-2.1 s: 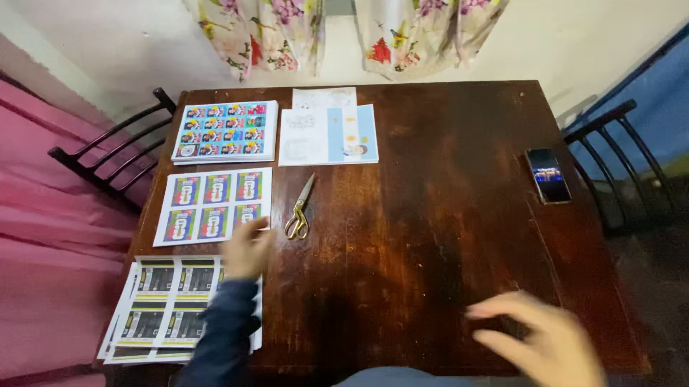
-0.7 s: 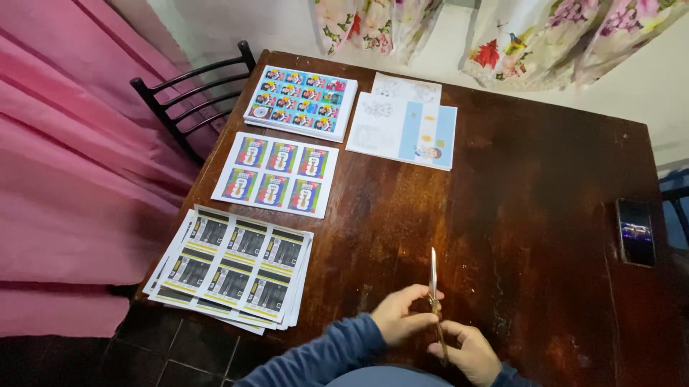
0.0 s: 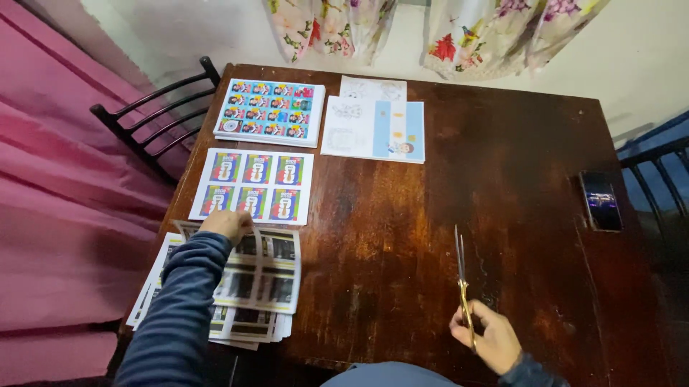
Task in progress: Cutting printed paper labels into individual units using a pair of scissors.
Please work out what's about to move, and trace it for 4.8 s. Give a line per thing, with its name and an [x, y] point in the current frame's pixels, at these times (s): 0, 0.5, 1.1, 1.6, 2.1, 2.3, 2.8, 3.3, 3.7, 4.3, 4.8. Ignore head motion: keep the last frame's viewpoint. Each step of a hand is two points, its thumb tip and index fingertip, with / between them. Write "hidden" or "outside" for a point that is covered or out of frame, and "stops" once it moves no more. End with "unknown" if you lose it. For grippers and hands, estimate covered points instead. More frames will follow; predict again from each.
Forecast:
gold-handled scissors: [463, 286] [472, 220] [577, 241] [524, 324] [527, 325] [535, 328] [535, 328] [537, 329] [537, 328] [526, 324] [527, 328]
sheet of black and yellow labels: [239, 267] [405, 282] [467, 290] [388, 228] [421, 233] [423, 234] [423, 233] [424, 232] [423, 232] [418, 230] [411, 230]
left hand: [237, 234]/[248, 225] [383, 227]/[382, 218] [351, 301]/[349, 290] [320, 271]/[309, 227] [335, 268]/[327, 221] [337, 269]/[329, 222] [333, 269]/[324, 220] [334, 268]/[326, 220] [333, 269]/[325, 220] [330, 268]/[321, 219] [325, 267]/[315, 219]
right hand: [453, 329]/[459, 323] [445, 264]/[455, 257] [518, 278]/[529, 273] [512, 367]/[517, 365] [520, 364]/[504, 364] [528, 371]/[507, 368] [531, 371]/[508, 368] [530, 371]/[510, 368] [527, 373]/[510, 368] [504, 368]/[508, 372] [500, 374]/[510, 379]

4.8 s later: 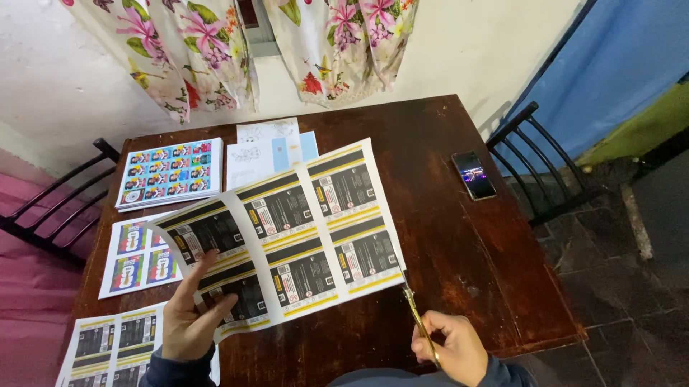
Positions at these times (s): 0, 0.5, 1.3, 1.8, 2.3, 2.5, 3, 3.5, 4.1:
gold-handled scissors: [409, 293] [419, 305] [418, 303] [415, 298] [412, 288] [410, 286] [410, 285] [408, 281] [409, 278]
sheet of black and yellow labels: [283, 239] [309, 265] [303, 265] [308, 271] [308, 276] [308, 277] [309, 274] [306, 275] [313, 288]
left hand: [228, 298]/[207, 255] [247, 314]/[234, 269] [244, 315]/[228, 272] [245, 319]/[233, 274] [247, 324]/[234, 278] [246, 324]/[234, 279] [249, 322]/[236, 278] [248, 321]/[236, 276] [251, 327]/[243, 284]
right hand: [410, 343]/[421, 345] [412, 331]/[413, 335] [408, 334]/[420, 338] [410, 329]/[408, 325] [408, 325]/[416, 333] [408, 327]/[416, 334] [407, 326]/[414, 332] [403, 322]/[413, 329] [400, 313]/[402, 311]

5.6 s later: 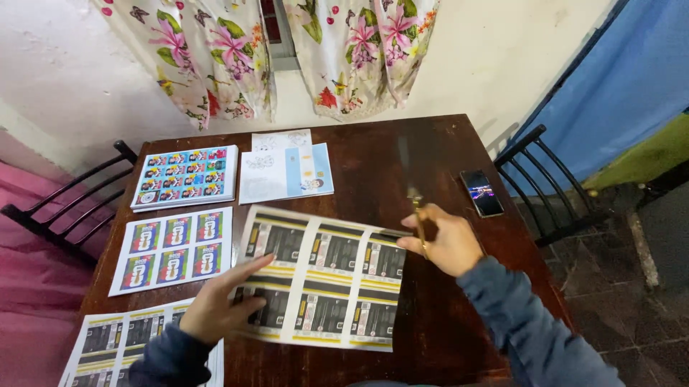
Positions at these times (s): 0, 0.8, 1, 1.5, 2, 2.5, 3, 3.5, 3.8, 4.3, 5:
gold-handled scissors: [415, 198] [399, 299] [394, 297] [390, 300] [394, 299] [394, 298] [395, 298] [394, 298] [394, 295] [394, 297] [401, 303]
sheet of black and yellow labels: [323, 282] [299, 216] [295, 211] [315, 222] [327, 225] [326, 222] [327, 223] [323, 222] [320, 221] [319, 222] [346, 250]
left hand: [260, 303]/[269, 254] [252, 283]/[224, 239] [253, 280]/[222, 236] [267, 286]/[240, 243] [276, 288]/[252, 243] [277, 287]/[252, 240] [276, 288]/[250, 242] [275, 288]/[246, 243] [273, 286]/[247, 243] [273, 287]/[246, 244] [293, 305]/[277, 262]
right hand: [403, 239]/[418, 219] [410, 351]/[415, 343] [411, 344]/[410, 342] [402, 350]/[406, 347] [409, 347]/[408, 350] [408, 347]/[406, 346] [407, 349]/[406, 346] [402, 355]/[411, 347] [399, 351]/[413, 347] [399, 349]/[415, 348] [400, 338]/[408, 345]

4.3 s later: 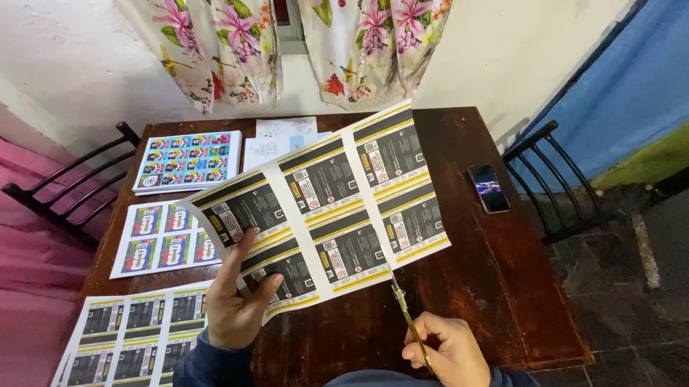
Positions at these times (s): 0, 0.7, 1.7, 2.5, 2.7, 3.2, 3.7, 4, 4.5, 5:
gold-handled scissors: [398, 293] [406, 300] [405, 292] [403, 293] [404, 291] [410, 289] [410, 290] [411, 290] [411, 287] [414, 284]
sheet of black and yellow labels: [327, 215] [352, 244] [353, 242] [352, 246] [353, 254] [364, 275] [364, 275] [365, 274] [362, 275] [356, 287]
left hand: [278, 278]/[253, 233] [297, 297]/[282, 253] [297, 297]/[282, 251] [295, 299]/[279, 253] [297, 304]/[283, 257] [308, 318]/[299, 269] [309, 319]/[301, 270] [311, 319]/[301, 271] [310, 317]/[300, 269] [312, 326]/[306, 277]
right hand: [401, 346]/[417, 346] [404, 336]/[410, 342] [401, 337]/[416, 343] [398, 341]/[417, 345] [403, 341]/[408, 342] [405, 331]/[407, 325] [403, 331]/[408, 328] [403, 330]/[415, 333] [402, 329]/[412, 332] [404, 319]/[409, 320]

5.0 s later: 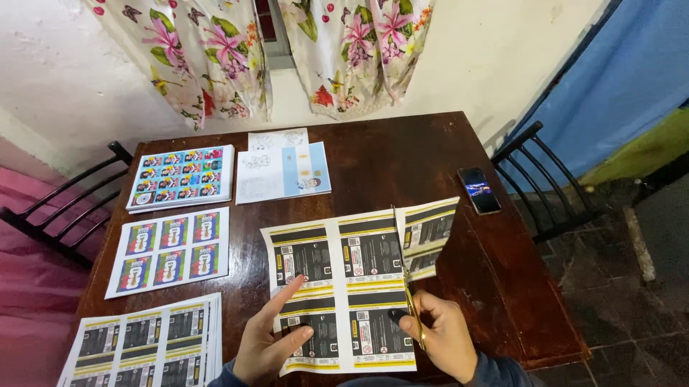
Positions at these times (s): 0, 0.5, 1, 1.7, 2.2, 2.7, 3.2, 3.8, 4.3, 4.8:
gold-handled scissors: [407, 284] [392, 279] [370, 270] [363, 273] [371, 273] [371, 277] stops
sheet of black and yellow labels: [350, 290] [340, 289] [328, 285] [305, 173] [333, 173] [335, 180] [335, 179] [336, 180] [330, 180] [327, 180]
left hand: [308, 331]/[300, 283] [307, 326]/[301, 282] [310, 314]/[303, 280] [302, 227]/[270, 172] [322, 235]/[290, 170] [322, 239]/[292, 176] [322, 240]/[292, 177] [322, 244]/[289, 179] [319, 244]/[284, 183] [318, 245]/[282, 186]
right hand: [399, 319]/[404, 320] [389, 307]/[394, 316] [368, 292]/[373, 302] [379, 326]/[388, 329] [386, 319]/[383, 326] [391, 327]/[386, 332] [391, 332]/[388, 336] [389, 336]/[390, 336] [382, 335]/[394, 338] [377, 337]/[393, 338]

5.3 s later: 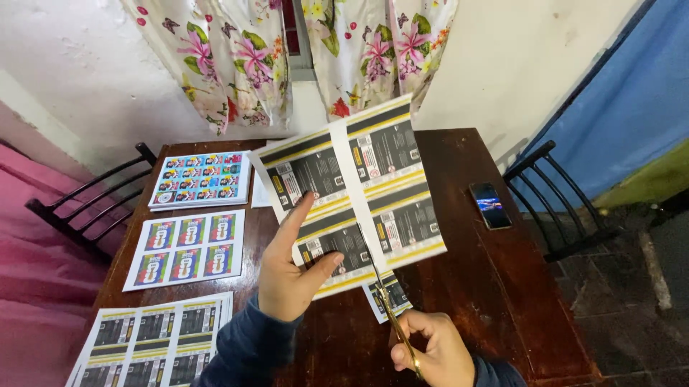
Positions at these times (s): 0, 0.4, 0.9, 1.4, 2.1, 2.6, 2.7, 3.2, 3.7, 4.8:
gold-handled scissors: [381, 290] [387, 298] [387, 296] [388, 302] [384, 289] [389, 292] [388, 290] [385, 289] [385, 289] [394, 282]
sheet of black and yellow labels: [353, 196] [361, 219] [362, 218] [360, 228] [363, 255] [371, 262] [371, 264] [370, 263] [371, 264] [381, 287]
left hand: [339, 258]/[311, 198] [350, 279]/[326, 220] [351, 280]/[327, 220] [327, 262]/[310, 211] [336, 273]/[325, 220] [345, 278]/[337, 228] [346, 279]/[336, 229] [345, 278]/[335, 227] [343, 278]/[334, 228] [359, 301]/[350, 241]
right hand: [386, 347]/[403, 351] [387, 343]/[402, 348] [385, 345]/[407, 349] [384, 346]/[404, 350] [395, 339]/[393, 345] [391, 338]/[385, 335] [389, 333]/[384, 332] [386, 336]/[396, 341] [382, 337]/[403, 344] [388, 325]/[394, 327]

